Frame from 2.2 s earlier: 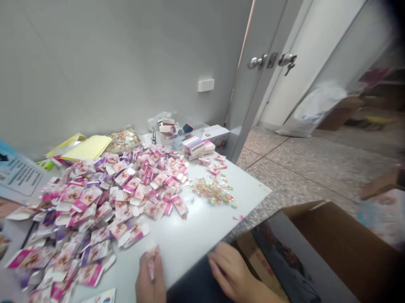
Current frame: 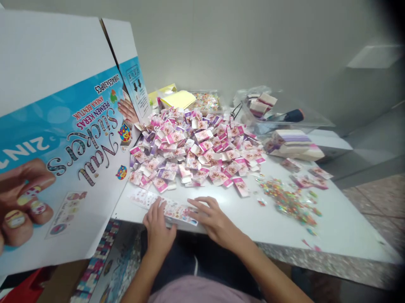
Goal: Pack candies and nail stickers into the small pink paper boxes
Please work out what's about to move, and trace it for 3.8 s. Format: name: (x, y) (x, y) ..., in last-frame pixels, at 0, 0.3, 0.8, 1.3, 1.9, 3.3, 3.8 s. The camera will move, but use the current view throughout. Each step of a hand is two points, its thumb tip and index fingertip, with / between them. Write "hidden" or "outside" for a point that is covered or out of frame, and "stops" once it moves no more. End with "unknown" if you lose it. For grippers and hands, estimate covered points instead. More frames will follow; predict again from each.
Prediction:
small pink paper box: hidden hidden hidden hidden hidden (229, 191) (229, 234)
nail sticker sheet: (179, 212) (222, 220) (228, 224) (232, 225) (238, 222) hidden hidden
left hand: (171, 219)/(168, 203) (182, 225)/(177, 202) (220, 205)/(233, 217) (233, 220)/(234, 232) (236, 209)/(234, 209) (234, 198)/(229, 192) (234, 239)/(231, 230)
right hand: (200, 217)/(184, 213) (245, 215)/(237, 214) (235, 259)/(226, 233) (230, 225)/(234, 224) (258, 221)/(245, 215) (273, 244)/(259, 230) (246, 233)/(235, 231)

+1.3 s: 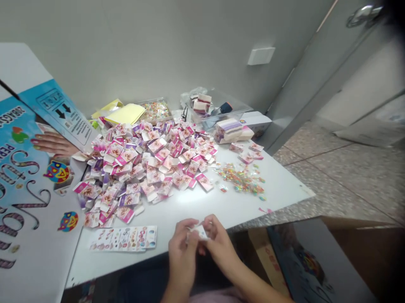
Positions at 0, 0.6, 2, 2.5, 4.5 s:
small pink paper box: hidden hidden (190, 197) (199, 243) (199, 237)
nail sticker sheet: (199, 232) (206, 224) hidden hidden hidden
left hand: (195, 229)/(201, 240) (200, 213)/(200, 213) (195, 203)/(191, 197) (206, 244)/(202, 235) unknown
right hand: (195, 235)/(201, 229) (219, 217)/(209, 215) (238, 229)/(225, 222) (209, 236)/(199, 240) (195, 240)/(196, 240)

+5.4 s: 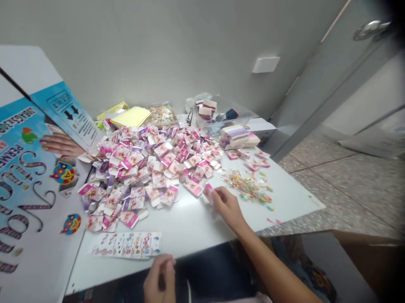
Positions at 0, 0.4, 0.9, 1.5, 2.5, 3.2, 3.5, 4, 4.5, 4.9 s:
small pink paper box: (209, 193) (196, 208) (199, 210) (199, 210) (199, 210) (200, 205) (197, 216) (194, 223) (215, 251) (220, 259)
nail sticker sheet: (130, 244) (130, 244) (129, 245) (195, 247) (201, 247) hidden hidden hidden (234, 237) (226, 237)
left hand: (172, 260)/(172, 259) (136, 268)/(136, 262) (146, 259)/(134, 253) (183, 283)/(168, 247) (194, 235)/(204, 234) (216, 225)/(210, 209) (205, 223)/(204, 224) (203, 226)/(192, 210) (226, 254)/(223, 249) (231, 271)/(228, 259)
right hand: (211, 193)/(210, 196) (195, 217)/(192, 205) (155, 251)/(149, 253) (198, 218)/(193, 217) (202, 259)/(198, 244) (233, 197)/(227, 188) (216, 219)/(219, 204) (229, 239)/(222, 235) (236, 238)/(228, 227) (225, 242)/(215, 231)

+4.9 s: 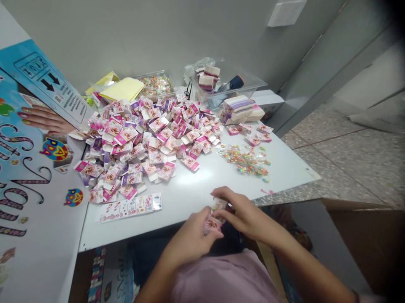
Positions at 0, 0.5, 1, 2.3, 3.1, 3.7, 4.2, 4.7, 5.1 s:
small pink paper box: (212, 224) (198, 215) (195, 223) (239, 158) hidden hidden hidden hidden hidden
nail sticker sheet: (131, 206) (131, 206) (131, 206) (131, 206) (143, 210) (180, 208) (200, 190) (204, 202) (212, 216)
nail sticker sheet: hidden hidden hidden hidden hidden (150, 215) (167, 212) (143, 196) (143, 196)
left hand: (220, 233)/(219, 223) (196, 203)/(203, 210) (183, 197)/(199, 205) (169, 210)/(189, 198) (159, 224)/(144, 215) (161, 221)/(159, 209) (154, 211)/(153, 212) (160, 212)/(143, 197) (213, 206)/(217, 212)
right hand: (217, 210)/(208, 201) (204, 215)/(198, 203) (196, 217)/(192, 217) (235, 157)/(231, 160) (164, 210)/(152, 208) (203, 201)/(191, 203) (224, 190)/(216, 192) (228, 198)/(212, 188) (231, 202)/(218, 195)

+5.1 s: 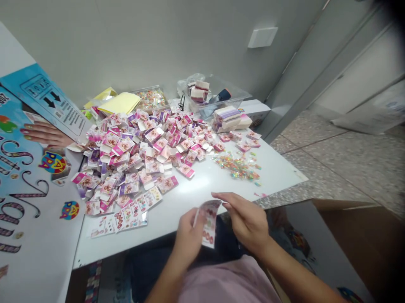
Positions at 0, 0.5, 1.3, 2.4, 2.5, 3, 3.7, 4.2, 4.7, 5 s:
small pink paper box: (167, 183) (167, 183) (167, 183) (186, 193) (194, 199) (195, 205) (193, 224) (197, 224) (195, 217) (199, 221)
nail sticker sheet: (208, 222) (195, 216) (202, 213) hidden hidden (212, 199) (207, 210) (214, 207) (207, 205) hidden
small clear candy packet: hidden hidden hidden (241, 188) (226, 199) (212, 195) (207, 221) (206, 216) (201, 211) hidden
left hand: (208, 211)/(212, 217) (192, 207)/(197, 216) (198, 210)/(197, 215) (197, 194)/(192, 196) (208, 201)/(201, 201) (193, 209)/(192, 192) (212, 233)/(205, 222) (210, 221)/(206, 221) (203, 213)/(203, 224) (196, 204)/(201, 221)
right hand: (223, 206)/(211, 199) (200, 223)/(197, 219) (206, 212)/(200, 213) (249, 185)/(245, 182) (230, 190)/(228, 188) (215, 185)/(212, 186) (201, 209)/(197, 206) (206, 206)/(209, 200) (203, 206)/(204, 204) (202, 211)/(195, 209)

